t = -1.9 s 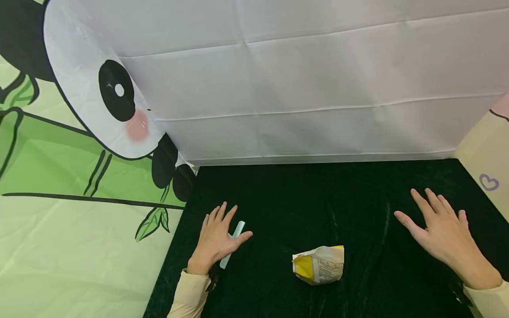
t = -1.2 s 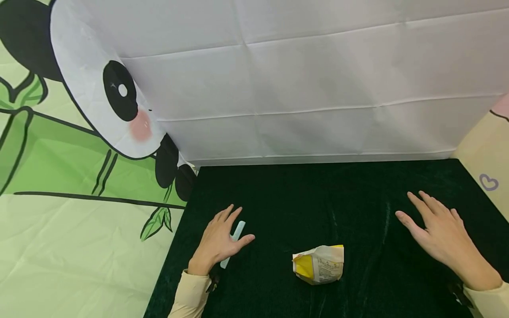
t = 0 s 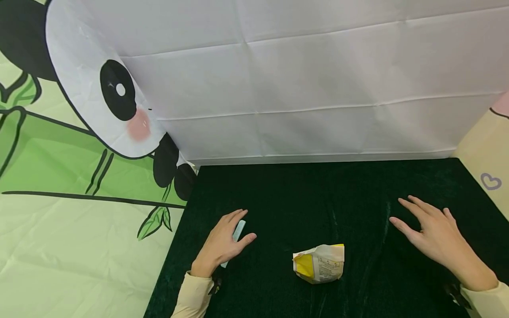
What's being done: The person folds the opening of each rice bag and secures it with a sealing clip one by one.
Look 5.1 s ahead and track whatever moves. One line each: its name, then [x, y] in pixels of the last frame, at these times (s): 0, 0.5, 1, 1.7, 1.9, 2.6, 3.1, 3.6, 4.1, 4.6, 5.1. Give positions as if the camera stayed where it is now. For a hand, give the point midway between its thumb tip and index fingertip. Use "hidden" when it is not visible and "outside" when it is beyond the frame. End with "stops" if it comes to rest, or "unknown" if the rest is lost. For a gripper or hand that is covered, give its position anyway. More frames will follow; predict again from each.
left hand: [244, 221] [246, 221] [245, 221] [245, 221] [245, 221] [246, 219] [249, 222] [254, 224] [259, 227] stops
right hand: [387, 209] [384, 211] [380, 212] [379, 213] [379, 213] [378, 214] [373, 216] [371, 217] [369, 216] [367, 217] [363, 221]

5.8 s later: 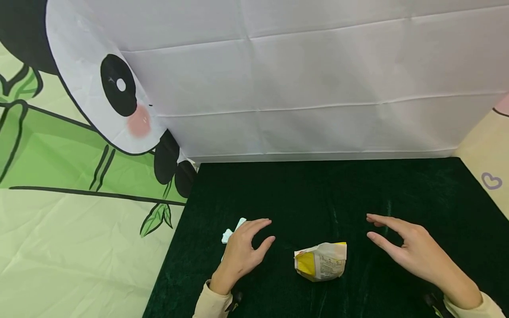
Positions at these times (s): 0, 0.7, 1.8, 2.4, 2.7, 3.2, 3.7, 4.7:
left hand: [266, 229] [274, 229] [283, 233] [286, 235] [290, 238] [296, 238] unknown
right hand: [360, 225] [355, 229] [351, 230] [346, 233] [343, 233] [340, 232] [337, 232] [336, 234]

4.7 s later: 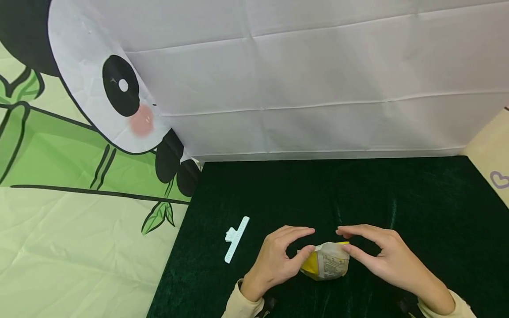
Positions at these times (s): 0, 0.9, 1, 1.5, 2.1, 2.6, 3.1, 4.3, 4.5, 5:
yellow and white rice bag: [325, 261] [320, 271] stops
left hand: [307, 239] [308, 254] [309, 255] [310, 258] [312, 257] [308, 257] [307, 257] stops
right hand: [334, 239] [319, 255] [318, 255] [314, 258] [312, 258] [313, 258] [309, 260] [309, 254] stops

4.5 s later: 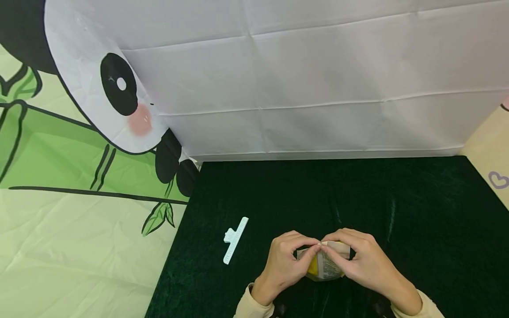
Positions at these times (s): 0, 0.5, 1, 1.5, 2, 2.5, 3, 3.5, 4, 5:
left hand: [312, 244] [312, 246] [309, 245] [309, 246] [306, 247] [306, 247] [306, 248] stops

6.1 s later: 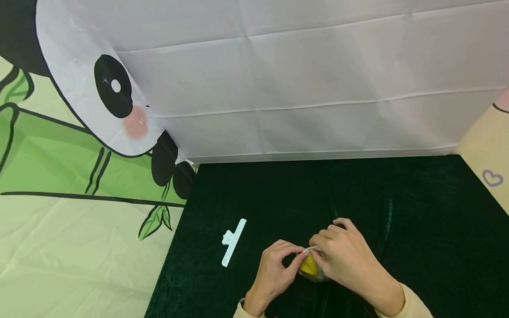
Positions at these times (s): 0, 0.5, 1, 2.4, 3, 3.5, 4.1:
right hand: [304, 249] [301, 249] [302, 250] [295, 256] [295, 259] [302, 252] [308, 242]

